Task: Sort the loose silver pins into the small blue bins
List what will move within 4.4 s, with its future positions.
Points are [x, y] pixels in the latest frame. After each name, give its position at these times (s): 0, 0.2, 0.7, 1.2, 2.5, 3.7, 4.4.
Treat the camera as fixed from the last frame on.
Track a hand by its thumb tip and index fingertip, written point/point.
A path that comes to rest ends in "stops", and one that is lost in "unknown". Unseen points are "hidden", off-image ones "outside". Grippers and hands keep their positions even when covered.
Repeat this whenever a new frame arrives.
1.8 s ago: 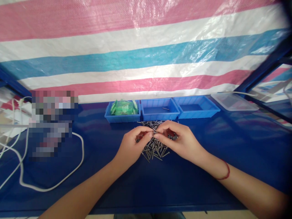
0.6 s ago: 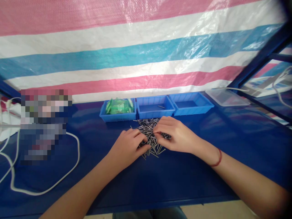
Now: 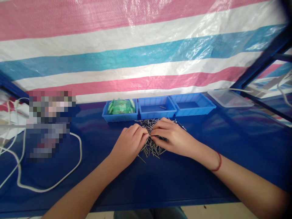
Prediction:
silver pin: [149, 135] [149, 133] [150, 131] [154, 131] hidden hidden hidden
left hand: [147, 135]/[147, 137] [149, 136]/[148, 134] [147, 133]/[149, 132] [147, 134]/[149, 131] [147, 133]/[150, 126] [147, 134]/[149, 132] [147, 132]/[149, 129]
right hand: [153, 138]/[151, 140] [153, 137]/[152, 139] [153, 136]/[150, 135] [156, 134]/[156, 133] [152, 141]/[152, 136] [152, 133]/[151, 135] [158, 112]/[159, 115]

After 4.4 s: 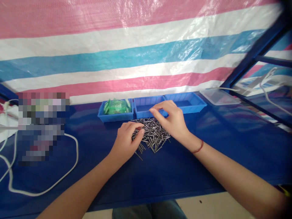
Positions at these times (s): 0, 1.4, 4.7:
right hand: [152, 111]/[153, 114] [146, 133]/[150, 138] [146, 140]/[148, 143]

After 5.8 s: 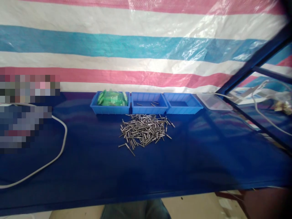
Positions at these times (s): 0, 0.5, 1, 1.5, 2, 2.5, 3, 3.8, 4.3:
silver pin: hidden hidden hidden hidden [138, 122] [137, 123] [138, 121] [149, 102] hidden

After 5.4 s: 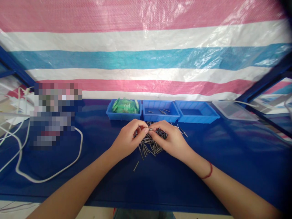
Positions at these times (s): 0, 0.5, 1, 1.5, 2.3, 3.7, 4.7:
silver pin: [150, 129] [150, 123] [161, 112] hidden hidden hidden hidden
silver pin: hidden hidden hidden hidden [150, 132] [157, 114] hidden
silver pin: [136, 166] [136, 166] [136, 166] [136, 166] [136, 166] [136, 166] [149, 129]
left hand: [147, 130]/[147, 131] [145, 130]/[147, 127] [141, 135]/[146, 134] [147, 136]/[147, 135] [149, 133]/[149, 134] [144, 132]/[149, 129] [146, 129]/[150, 129]
right hand: [151, 132]/[150, 133] [156, 123]/[158, 126] [164, 117]/[163, 116] [152, 133]/[152, 136] [151, 136]/[149, 138] [159, 121]/[159, 119] [153, 133]/[148, 134]

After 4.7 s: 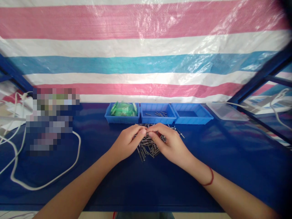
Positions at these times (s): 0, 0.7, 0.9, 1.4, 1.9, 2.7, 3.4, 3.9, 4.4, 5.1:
silver pin: [147, 131] [149, 132] [149, 131] [158, 113] hidden hidden hidden hidden hidden hidden
left hand: [144, 131]/[148, 132] [149, 136]/[147, 136] [147, 134]/[146, 134] [144, 134]/[146, 134] [145, 152]/[145, 151] [148, 150]/[145, 148] [150, 154]/[147, 152] [151, 145]/[147, 144] [147, 136]/[148, 136] [146, 135]/[146, 129]
right hand: [151, 135]/[146, 136] [151, 134]/[151, 134] [150, 133]/[150, 134] [162, 113]/[161, 115] [153, 132]/[151, 135] [149, 139]/[148, 142] [149, 138]/[147, 140] [150, 136]/[147, 139] stops

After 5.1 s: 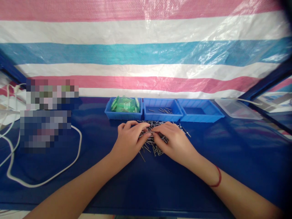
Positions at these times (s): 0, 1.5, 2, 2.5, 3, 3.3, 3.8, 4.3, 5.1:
silver pin: hidden hidden hidden hidden [150, 131] [152, 131] [153, 129] [168, 107] hidden
left hand: [149, 133]/[150, 127] [149, 137]/[151, 133] [145, 141]/[146, 140] [144, 137]/[145, 135] [148, 133]/[149, 131] [149, 133]/[149, 132] [148, 131]/[150, 129] [150, 135]/[150, 129] [149, 138]/[149, 137]
right hand: [155, 135]/[152, 136] [172, 109]/[173, 106] [161, 126]/[158, 123] [155, 136]/[153, 136] [154, 136]/[150, 136] [153, 136]/[150, 137] [155, 133]/[153, 134] [169, 113]/[170, 114] [160, 126]/[158, 127]

